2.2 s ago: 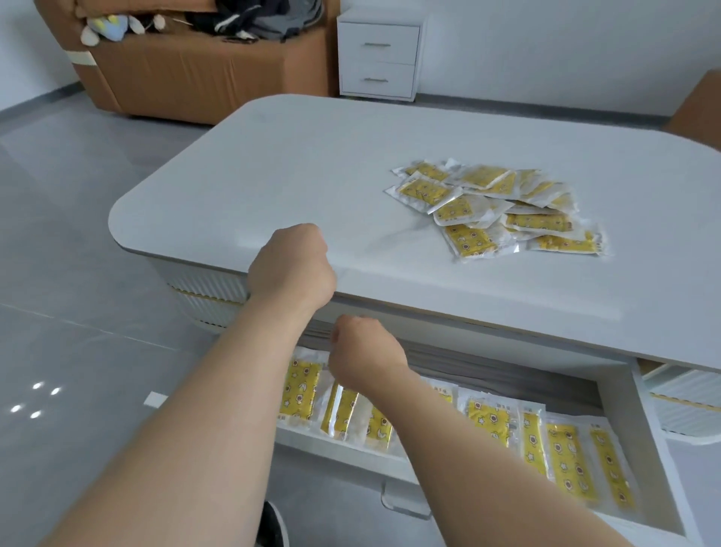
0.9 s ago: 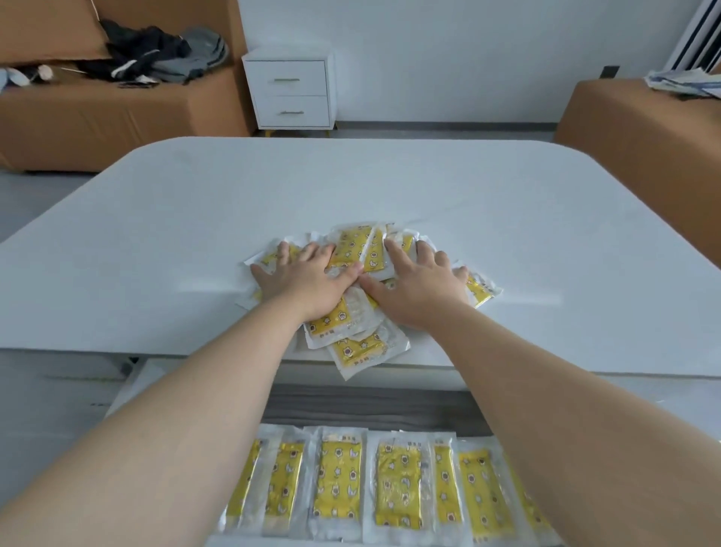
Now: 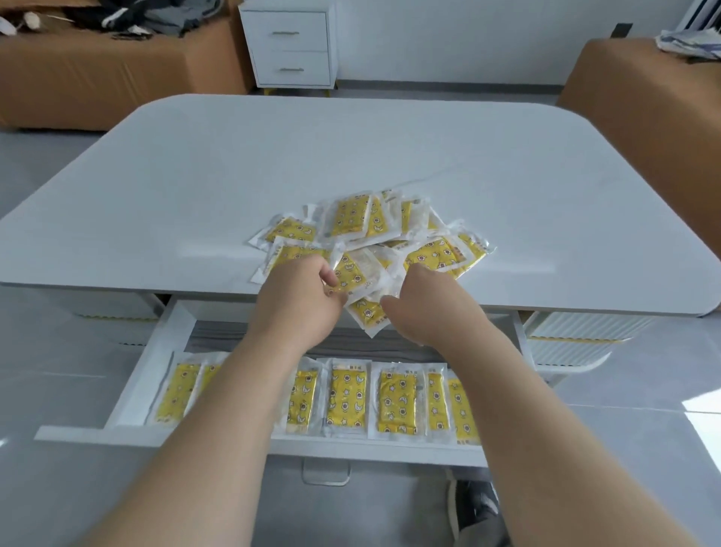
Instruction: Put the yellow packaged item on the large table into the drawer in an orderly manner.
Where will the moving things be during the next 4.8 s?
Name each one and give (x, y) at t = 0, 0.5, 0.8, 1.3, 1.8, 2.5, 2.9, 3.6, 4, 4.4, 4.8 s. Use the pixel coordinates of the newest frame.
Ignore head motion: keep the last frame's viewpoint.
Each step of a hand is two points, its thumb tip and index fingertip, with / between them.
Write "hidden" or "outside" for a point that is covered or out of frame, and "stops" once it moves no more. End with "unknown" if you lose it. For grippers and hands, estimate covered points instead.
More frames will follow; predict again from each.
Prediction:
yellow packet in clear wrapper: (370, 310) (373, 308) (379, 293) (397, 283) (368, 252) (307, 310) (317, 364) (330, 385) (310, 399) stops
yellow packet in clear wrapper: (351, 272) (349, 270) (341, 271) (325, 272) (292, 261) (243, 376) (262, 394) stops
left hand: (344, 292)/(336, 288) (322, 300)/(345, 290) (340, 270)/(339, 274) (292, 238)/(301, 246) (287, 274)/(262, 219) (252, 356)/(263, 342) (267, 371)/(280, 360) (248, 351)/(271, 333) (225, 336)/(239, 322) (233, 306)/(250, 291) (278, 280)/(262, 329)
right hand: (393, 298)/(407, 294) (379, 300)/(398, 303) (411, 274)/(397, 267) (429, 267)/(406, 273) (374, 267)/(387, 270) (312, 307)/(316, 264) (324, 351)/(300, 318) (341, 359)/(315, 335) (313, 378)/(297, 351) (299, 378)/(308, 348) (352, 284)/(344, 323)

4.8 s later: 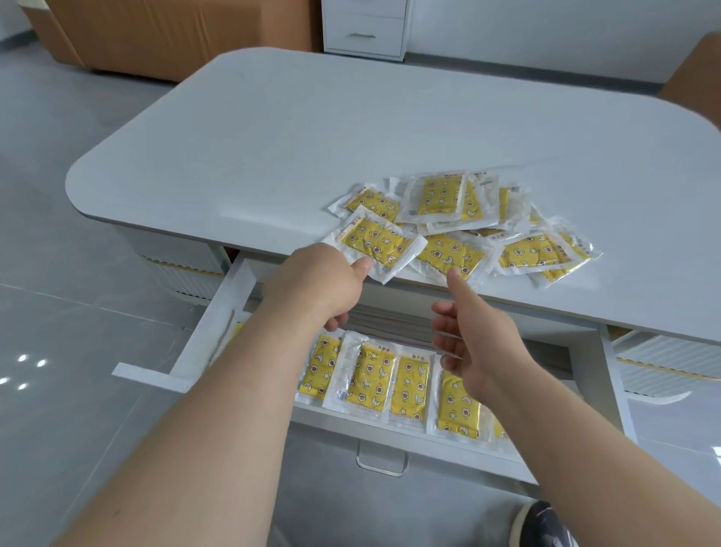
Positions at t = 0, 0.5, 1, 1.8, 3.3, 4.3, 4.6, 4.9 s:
yellow packet in clear wrapper: (375, 241) (377, 240) (386, 251) (385, 242) (378, 297) (427, 342) (443, 387) (442, 397)
yellow packet in clear wrapper: (451, 255) (448, 259) (466, 274) (467, 302) (400, 386) stops
left hand: (366, 253)/(341, 302) (382, 258)/(387, 291) (367, 247)/(372, 250) (322, 191)/(341, 227) (372, 287)/(385, 240) (439, 309)/(428, 275) (413, 273)/(408, 262) (407, 272)/(404, 262)
right hand: (449, 270)/(429, 310) (470, 283)/(452, 299) (517, 280)/(516, 287) (490, 284)/(483, 265) (403, 376)/(410, 340) (432, 339)/(434, 332) (449, 381)/(464, 384) (454, 389)/(478, 417)

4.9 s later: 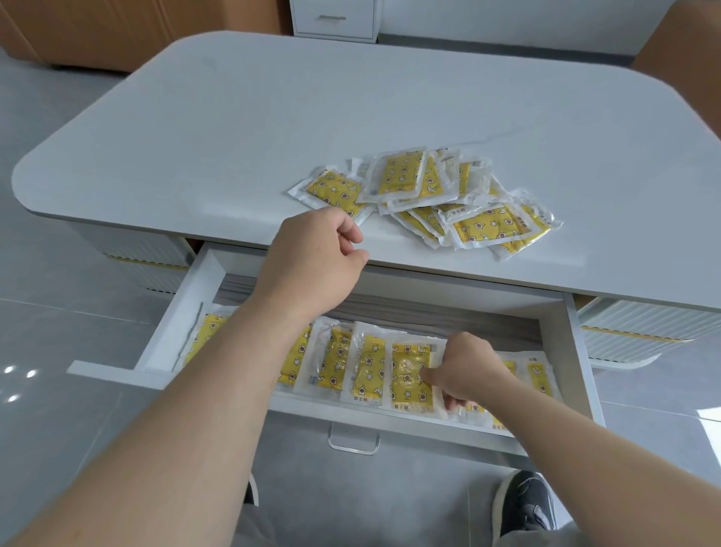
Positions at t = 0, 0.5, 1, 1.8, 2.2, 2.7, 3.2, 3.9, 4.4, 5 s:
yellow packet in clear wrapper: (336, 192) (336, 192) (336, 192) (352, 225) (363, 250) (368, 255) (366, 248) (373, 235) (364, 236) (370, 247)
yellow packet in clear wrapper: (490, 224) (490, 224) (490, 224) (493, 233) (486, 246) (474, 266) (468, 260) (493, 251) (450, 344) (452, 384)
left hand: (362, 250)/(359, 240) (365, 252)/(359, 232) (387, 247)/(359, 203) (369, 246)/(361, 243) (368, 250)/(359, 242) (372, 258)/(364, 233) (366, 261)/(362, 209) (382, 216)/(370, 206) (365, 202)/(357, 210) (369, 212)/(366, 220)
right hand: (423, 366)/(447, 391) (421, 277)/(431, 304) (467, 245)/(463, 254) (494, 252)/(488, 249) (473, 272)/(483, 263) (468, 302)/(475, 280) (468, 281)/(467, 264) (489, 251)/(488, 239) (455, 347)/(455, 327) (464, 375)/(469, 343)

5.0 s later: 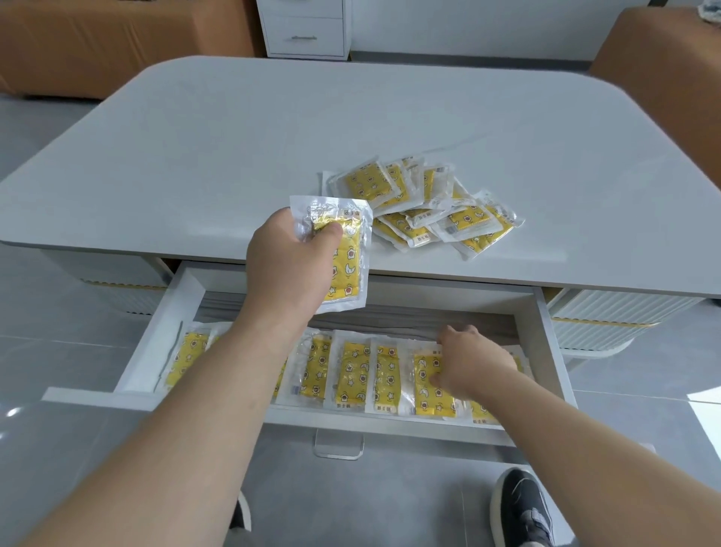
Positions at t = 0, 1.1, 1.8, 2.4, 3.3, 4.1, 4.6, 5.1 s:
yellow packet in clear wrapper: (336, 254) (462, 361) (469, 376) stops
yellow packet in clear wrapper: (465, 219) (465, 219) (465, 219) (465, 218) (466, 216) (473, 214) (467, 288) (525, 382)
yellow packet in clear wrapper: (388, 232) (388, 232) (388, 232) (388, 232) (382, 257) (358, 259) (370, 261) (434, 315)
yellow packet in clear wrapper: (407, 228) (407, 228) (407, 228) (407, 228) (414, 222) (423, 225) stops
left hand: (333, 220)/(331, 229) (392, 259)/(378, 249) (391, 243)/(383, 232) (406, 229)/(376, 188) (373, 248)/(368, 255) (354, 243)/(308, 250) (372, 260)/(345, 231) (438, 310)/(422, 299)
right hand: (443, 374)/(447, 342) (465, 350)/(478, 352) (437, 309)/(467, 321) (450, 197)/(440, 192) (471, 246)/(486, 229) (454, 233)/(505, 210) (461, 284)/(460, 272) (524, 358)/(506, 354)

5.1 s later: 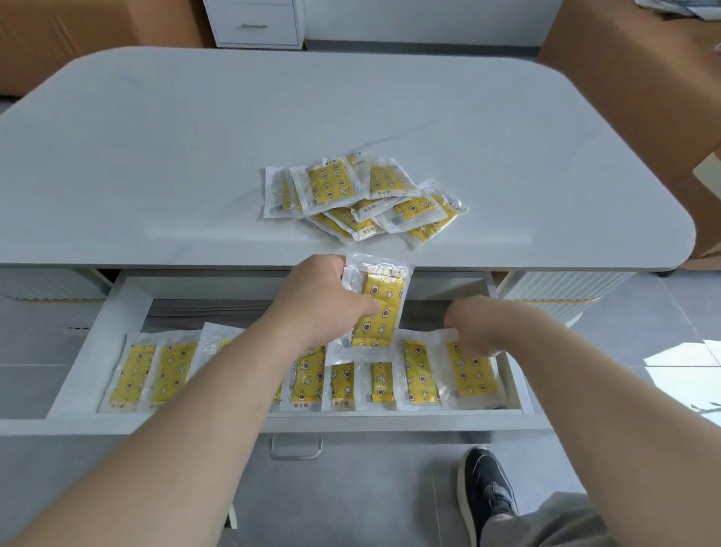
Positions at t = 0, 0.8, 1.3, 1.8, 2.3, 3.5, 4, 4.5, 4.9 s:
yellow packet in clear wrapper: (470, 367) (488, 370) stops
yellow packet in clear wrapper: (375, 309) (388, 311) (456, 367) stops
yellow packet in clear wrapper: (330, 182) (330, 182) (330, 182) (330, 182) (330, 182) (318, 195) (319, 232) (323, 250) (323, 252)
yellow packet in clear wrapper: (411, 209) (411, 209) (411, 209) (411, 209) (411, 209) (426, 201) (425, 209) (447, 204) (442, 216)
yellow packet in clear wrapper: (436, 220) (436, 220) (436, 220) (436, 220) (436, 220) (436, 220) (411, 222) (433, 224) (427, 232)
left hand: (382, 303)/(366, 293) (389, 307)/(377, 296) (379, 304)/(370, 296) (367, 289)/(360, 280) (340, 235)/(327, 212) (323, 232)/(314, 246) (322, 247)/(311, 251) (325, 251)/(292, 231) (330, 251)/(283, 213)
right hand: (475, 342)/(459, 340) (402, 317)/(397, 289) (451, 353)/(458, 336) (463, 337)/(453, 319) (399, 239)/(396, 225) (417, 208)/(417, 209) (453, 224)/(468, 221) (484, 227)/(491, 209) (482, 220)/(491, 205)

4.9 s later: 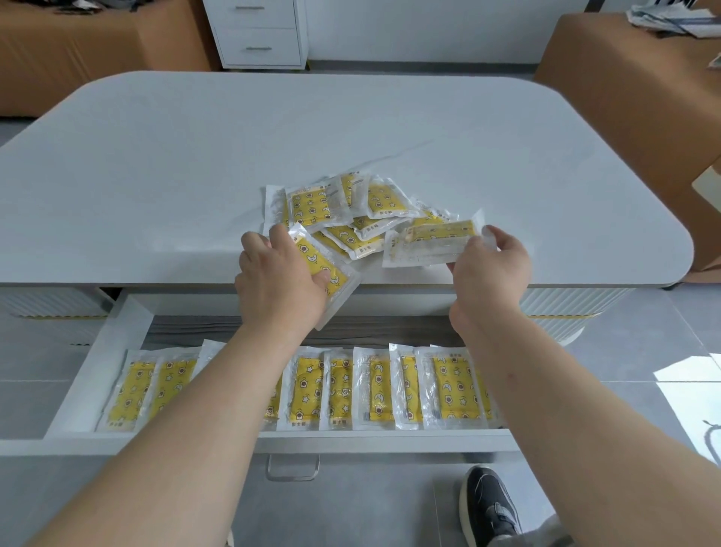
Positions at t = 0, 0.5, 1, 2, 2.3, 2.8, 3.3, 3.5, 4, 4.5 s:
yellow packet in clear wrapper: (320, 271) (329, 259) (340, 279) (316, 379) (319, 373) (349, 381) (365, 390) (362, 394) (364, 388) (364, 388)
yellow packet in clear wrapper: (438, 233) (455, 224) (456, 225) (418, 367) (425, 373) (404, 392) stops
left hand: (328, 269)/(281, 232) (318, 236)/(298, 200) (313, 232)/(323, 233) (329, 348)/(336, 341) (328, 338)/(337, 336) (361, 347)/(367, 337) (380, 370)/(377, 346) (377, 386)/(360, 341) (343, 271)/(339, 258) (361, 283)/(355, 231)
right hand: (477, 238)/(487, 223) (501, 217)/(502, 223) (512, 203)/(512, 206) (409, 365)/(406, 343) (423, 360)/(421, 346) (399, 383)/(414, 341) (420, 370)/(420, 355) (408, 355)/(426, 357) (424, 278)/(426, 262) (422, 299)/(418, 268)

